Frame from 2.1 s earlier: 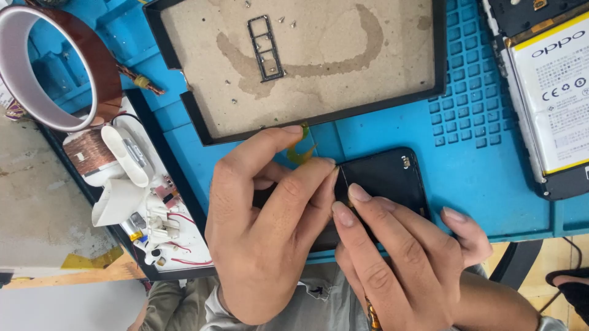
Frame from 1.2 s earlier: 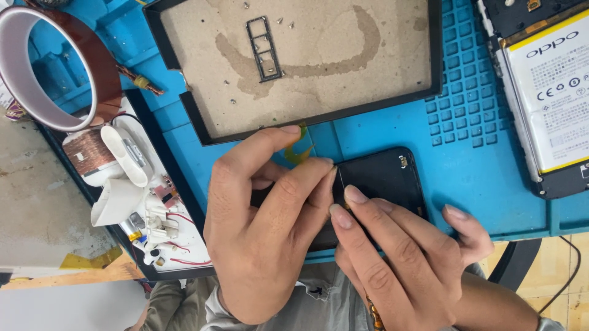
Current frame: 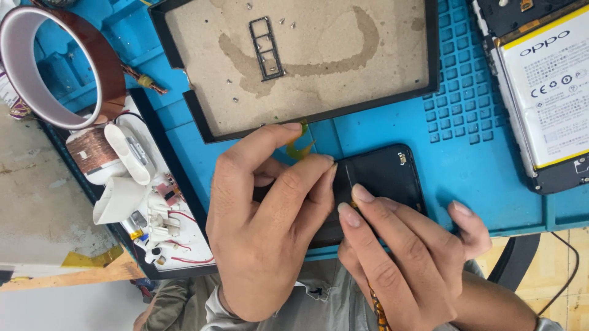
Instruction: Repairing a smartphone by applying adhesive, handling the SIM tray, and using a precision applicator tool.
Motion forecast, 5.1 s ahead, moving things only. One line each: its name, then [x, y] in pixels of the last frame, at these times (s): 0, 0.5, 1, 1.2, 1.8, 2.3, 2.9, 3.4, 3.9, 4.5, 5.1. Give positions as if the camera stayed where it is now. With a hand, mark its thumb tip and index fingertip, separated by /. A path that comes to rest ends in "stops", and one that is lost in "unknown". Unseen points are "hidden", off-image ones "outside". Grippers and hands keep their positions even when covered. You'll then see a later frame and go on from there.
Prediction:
precision tool with amber patterned handle: [369, 263] [366, 261] [362, 261] [360, 261] [365, 263] [363, 262] [356, 263] [357, 268] [360, 268] [363, 265] [378, 266]
right hand: [365, 232]/[344, 215] [356, 233]/[337, 213] [359, 230]/[336, 208] [365, 220]/[338, 204] [360, 233]/[338, 214] [356, 236]/[334, 211] [347, 226]/[328, 206] [345, 221]/[330, 203] [350, 218]/[337, 203] [350, 224]/[342, 210] [362, 238]/[352, 225]

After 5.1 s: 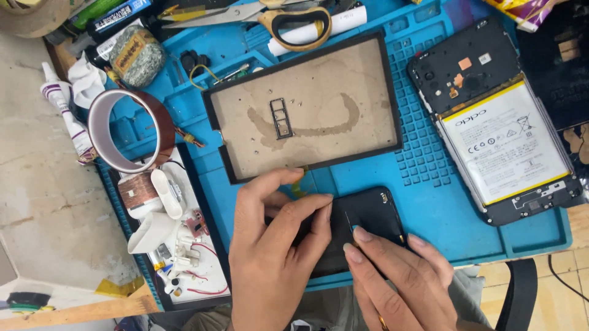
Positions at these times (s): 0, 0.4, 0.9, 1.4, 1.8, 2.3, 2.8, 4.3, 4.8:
precision tool with amber patterned handle: [370, 288] [364, 290] [361, 286] [359, 286] [360, 287] [370, 292] [375, 295] [359, 295] [359, 294]
strip of amber tape: [298, 184] [299, 188] [294, 184] [278, 182] [265, 180] [279, 195] [285, 194] [293, 200] [293, 200]
left hand: [324, 202]/[328, 198] [323, 206]/[325, 198] [319, 201]/[319, 190] [301, 191]/[299, 182] [290, 190]/[289, 180] [305, 209]/[302, 199] [307, 208]/[305, 196] stops
right hand: [356, 264]/[347, 252] [352, 257]/[337, 247] [344, 251]/[333, 241] [339, 249]/[330, 237] [336, 249]/[331, 238] [348, 259]/[342, 247] [350, 260]/[342, 247] [343, 260]/[322, 238] [347, 263]/[322, 237]

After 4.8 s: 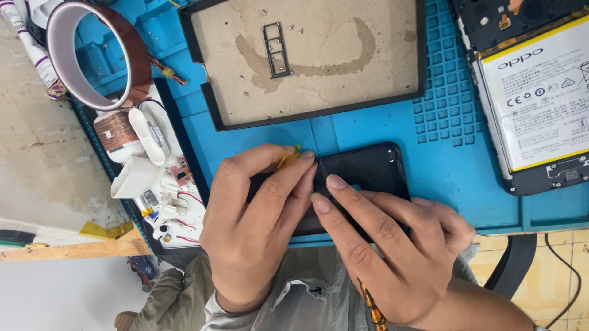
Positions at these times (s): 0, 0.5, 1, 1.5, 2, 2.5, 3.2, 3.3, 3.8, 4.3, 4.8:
precision tool with amber patterned handle: [353, 262] [373, 275] [485, 295] [416, 327] stops
strip of amber tape: [289, 157] [284, 156] [230, 189] [261, 305] [284, 322] outside [219, 323] [167, 329] outside outside outside
left hand: [307, 166]/[306, 152] [307, 168]/[307, 160] [284, 239]/[245, 254] outside/[207, 316] outside/[252, 319] outside outside/[202, 293] outside/[153, 312] outside outside/[100, 308] outside/[202, 324]
right hand: [344, 230]/[320, 199] [341, 241]/[333, 224] [482, 241]/[452, 225] [419, 280]/[384, 267] outside/[264, 308] outside outside outside [243, 320]/[245, 314] outside outside

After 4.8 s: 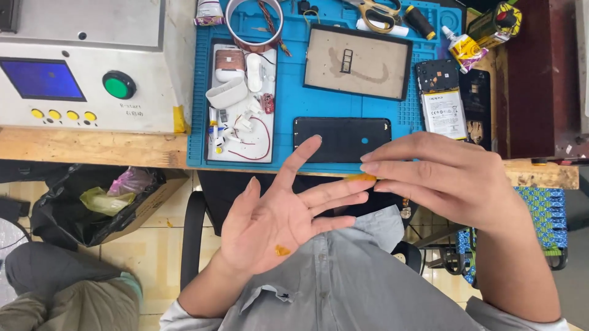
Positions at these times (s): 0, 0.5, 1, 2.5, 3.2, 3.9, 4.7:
strip of amber tape: [362, 177] [365, 232] [323, 251] [363, 140] [366, 99] [368, 100] [370, 118]
small scrap of amber tape: [282, 250] [287, 244] [291, 240] hidden hidden hidden hidden
left hand: [256, 178]/[319, 139] [273, 186]/[341, 152] [280, 151]/[370, 186] [366, 172]/[388, 211] [354, 116]/[339, 106] [364, 115]/[338, 114] [373, 131]/[355, 105]
right hand: [381, 190]/[368, 167] [394, 203]/[350, 212] [361, 234]/[338, 229] [377, 132]/[366, 130] [376, 98]/[373, 95] [378, 100]/[376, 95] [377, 118]/[370, 114]

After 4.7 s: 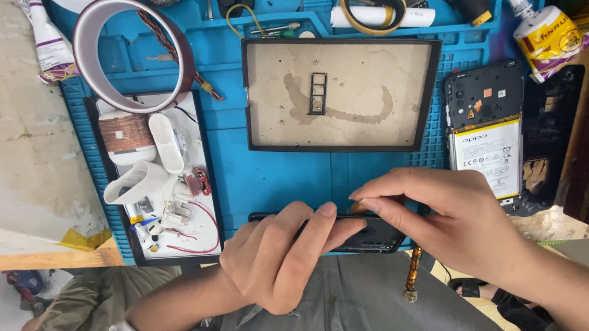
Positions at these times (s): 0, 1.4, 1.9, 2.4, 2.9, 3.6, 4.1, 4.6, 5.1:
black phone back cover: [329, 232] [333, 231] [332, 232] [333, 231] [333, 231] [328, 231] [320, 224] stops
left hand: [362, 223]/[328, 206] [362, 221]/[328, 211] [363, 219]/[335, 193] [362, 221]/[332, 210] [361, 218]/[330, 209] [355, 209]/[326, 205] [329, 197]/[316, 195] [324, 194]/[318, 188] [325, 188]/[306, 193]
right hand: [368, 207]/[357, 197] [380, 213]/[360, 202] [372, 202]/[358, 197] [372, 201]/[357, 202] [382, 214]/[360, 203] [380, 227]/[357, 204] [364, 201]/[356, 192] [360, 190]/[357, 189] [356, 196]/[355, 197]

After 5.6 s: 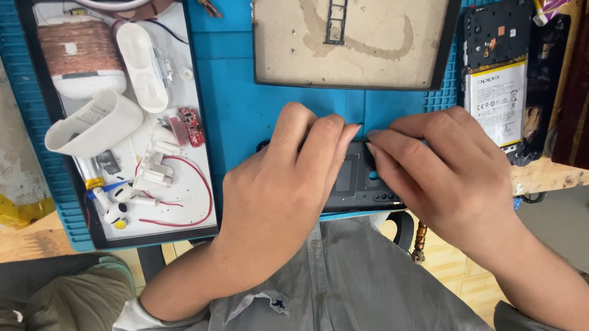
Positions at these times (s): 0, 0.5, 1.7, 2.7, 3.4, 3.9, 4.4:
left hand: [354, 126]/[326, 144] [354, 126]/[327, 139] [350, 126]/[325, 143] [349, 125]/[323, 147] [352, 130]/[328, 139] [260, 216]/[310, 153] unknown
right hand: [376, 139]/[378, 134] [372, 146]/[373, 135] [358, 134]/[368, 141] [360, 134]/[373, 133] [410, 138]/[370, 136] [370, 138]/[372, 131] [366, 133]/[382, 134]

